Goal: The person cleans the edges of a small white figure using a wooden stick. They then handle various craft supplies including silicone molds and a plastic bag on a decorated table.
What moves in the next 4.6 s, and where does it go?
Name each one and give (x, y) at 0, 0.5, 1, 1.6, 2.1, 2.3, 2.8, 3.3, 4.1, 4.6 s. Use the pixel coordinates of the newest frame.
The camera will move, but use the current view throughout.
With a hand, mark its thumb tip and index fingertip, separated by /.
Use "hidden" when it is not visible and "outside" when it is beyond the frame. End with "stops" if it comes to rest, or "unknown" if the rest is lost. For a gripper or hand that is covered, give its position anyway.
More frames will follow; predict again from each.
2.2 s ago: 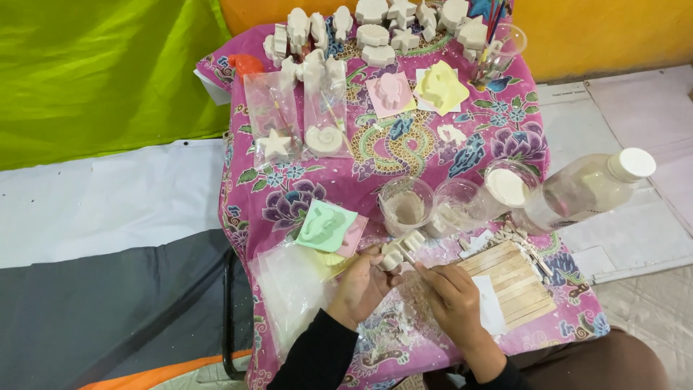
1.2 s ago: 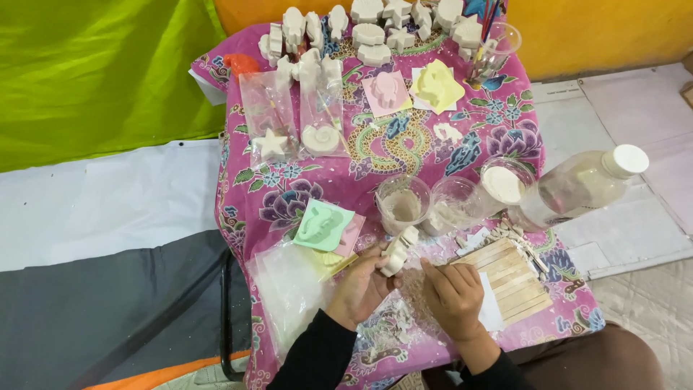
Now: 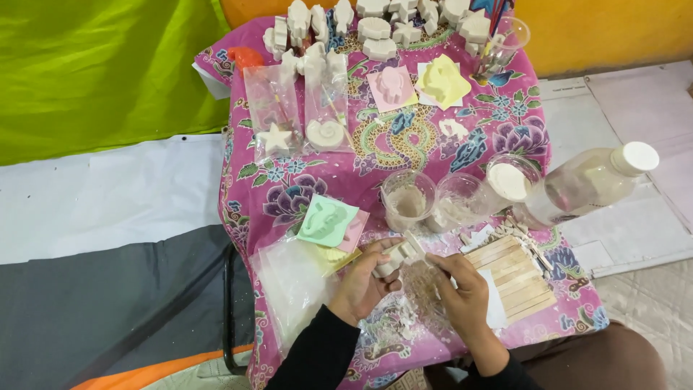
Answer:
wooden craft stick: (419, 249) (413, 252) (420, 243) (399, 261) (395, 260) (384, 276) (413, 241) (418, 247) (426, 255) (415, 261)
left hand: (390, 256)/(403, 241) (388, 257)/(398, 243) (381, 247)/(405, 250) (381, 250)/(401, 248) (382, 249)/(402, 254) (381, 246)/(405, 246) (382, 245)/(407, 248) (383, 253)/(402, 256) (396, 263)/(400, 254) (398, 265)/(399, 258)
right hand: (435, 272)/(431, 256) (424, 274)/(422, 259) (432, 265)/(430, 251) (414, 284)/(409, 266) (407, 280)/(405, 264) (403, 293)/(396, 279) (426, 260)/(422, 248) (433, 269)/(429, 253) (441, 272)/(436, 257) (432, 281)/(427, 265)

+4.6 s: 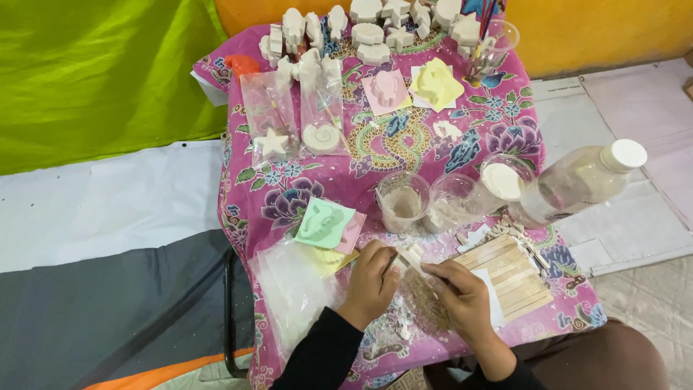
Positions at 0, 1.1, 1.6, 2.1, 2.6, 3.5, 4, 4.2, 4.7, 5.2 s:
small white plaster figure: (406, 256) (401, 248) (401, 250) (400, 256) (397, 255) (395, 262) (393, 259) (392, 254) (402, 254) (402, 253)
wooden craft stick: (413, 261) (405, 254) (404, 257) (405, 279) (406, 274) (395, 283) (385, 286) (387, 277) (395, 271) (392, 270)
left hand: (395, 265)/(396, 259) (388, 255)/(389, 270) (386, 260)/(389, 261) (384, 261)/(392, 255) (383, 264)/(392, 263) (371, 274)/(397, 267) (367, 272)/(396, 261) (366, 261)/(400, 252) (393, 261)/(397, 260) (396, 261)/(399, 258)
right hand: (429, 281)/(424, 265) (421, 266)/(419, 268) (419, 280)/(411, 265) (415, 292)/(409, 277) (423, 295)/(415, 278) (409, 307)/(403, 289) (396, 310)/(392, 302) (407, 299)/(402, 289) (417, 289)/(410, 278) (415, 287)/(407, 279)

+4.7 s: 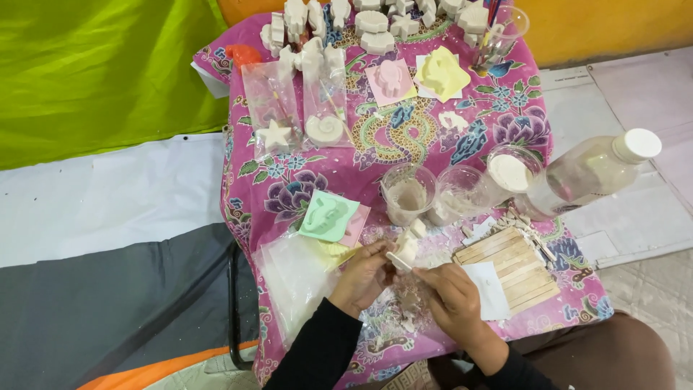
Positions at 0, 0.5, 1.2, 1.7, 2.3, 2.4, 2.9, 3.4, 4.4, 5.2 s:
wooden craft stick: (401, 262) (398, 261) (414, 259) (418, 258) (412, 257) (413, 256) (420, 253) (412, 258) (410, 255) (410, 260)
left hand: (398, 253)/(402, 251) (401, 252)/(405, 249) (402, 256)/(400, 246) (396, 246)/(395, 235) (400, 248)/(398, 247) (399, 245)/(400, 246) (399, 246)/(397, 246) (399, 248)/(399, 244) (401, 251)/(401, 251) (404, 256)/(406, 239)
right hand: (423, 280)/(416, 269) (421, 278)/(414, 270) (432, 282)/(428, 267) (440, 270)/(434, 263) (428, 274)/(423, 264) (431, 272)/(428, 266) (437, 266)/(431, 263) (428, 280)/(424, 267) (427, 275)/(424, 262) (426, 282)/(423, 267)

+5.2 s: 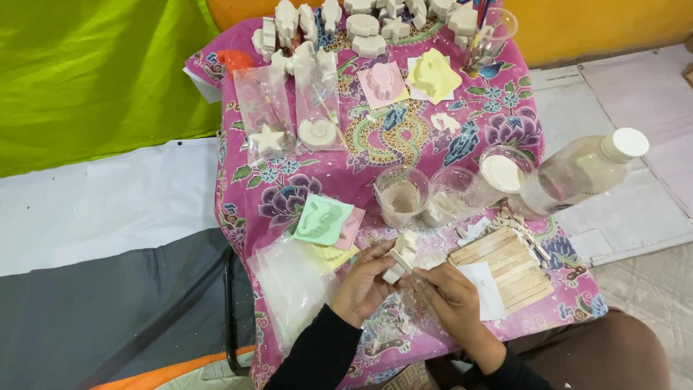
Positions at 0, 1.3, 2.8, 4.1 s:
small white plaster figure: (401, 257) (394, 247) (388, 250) (393, 245)
wooden craft stick: (403, 262) (395, 268) (390, 261) (378, 265)
left hand: (397, 258)/(400, 241) (379, 245)/(389, 230) (342, 236)/(385, 229) (365, 243)/(387, 225)
right hand: (420, 284)/(417, 269) (415, 292)/(407, 275) (412, 281)/(403, 269) (391, 288)/(388, 271)

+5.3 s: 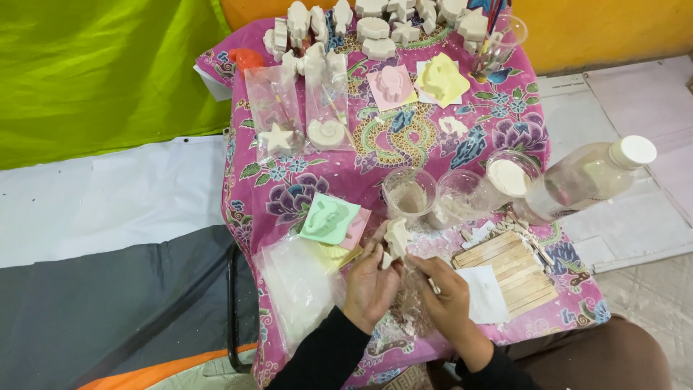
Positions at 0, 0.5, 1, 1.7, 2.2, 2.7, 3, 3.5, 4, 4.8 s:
small white plaster figure: (394, 242) (398, 244) (408, 250) (429, 279) (447, 284) (427, 295) (419, 307) (422, 298) (413, 249) (378, 249)
wooden craft stick: (405, 256) (410, 240) (444, 245) (455, 265) (456, 272) (457, 280) stops
clear plastic bag: (299, 289) (299, 289) (299, 289) (299, 289) (299, 289) (310, 289) (314, 289) (308, 296) (310, 307) (352, 317)
left hand: (381, 245)/(385, 223) (388, 246)/(391, 224) (407, 261)/(387, 221) (415, 290)/(378, 257) (462, 327)/(421, 265) (283, 254)/(277, 240) (285, 250)/(281, 235) (274, 250)/(277, 252) (296, 276)/(308, 285) (359, 278)/(359, 282)
right hand: (412, 275)/(411, 259) (428, 266)/(422, 250) (458, 275)/(456, 256) (474, 280)/(469, 271) (459, 283)/(443, 266) (431, 287)/(418, 278) (421, 297)/(407, 290) (428, 291)/(411, 269) (419, 261)/(416, 229) (373, 270)/(368, 230)

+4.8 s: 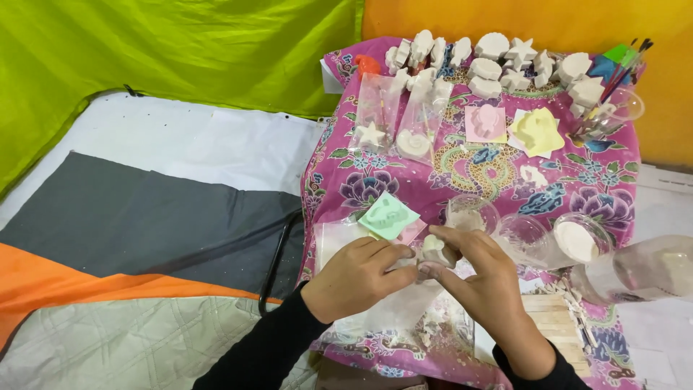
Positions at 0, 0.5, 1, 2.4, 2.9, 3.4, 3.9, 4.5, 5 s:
small white plaster figure: (435, 250) (430, 268) (414, 285) hidden hidden hidden (432, 288) (432, 307) (435, 308)
clear plastic bag: (392, 298) (411, 305) (394, 314) (415, 288) (429, 261) (472, 258) (470, 266) (468, 304) (462, 315)
left hand: (410, 269)/(410, 270) (408, 269)/(411, 271) (401, 268)/(416, 270) (408, 269)/(401, 278) (414, 301)/(423, 254) (418, 280)/(409, 268) (411, 278)/(408, 274) (409, 274)/(409, 277) (421, 281)/(422, 278)
right hand: (424, 267)/(432, 231) (424, 278)/(447, 272) (416, 289)/(434, 281) (434, 293)/(443, 297) (472, 246)/(463, 249) (441, 301)/(442, 287) (475, 295)/(498, 252) (520, 312)/(503, 304) (479, 322)/(458, 302)

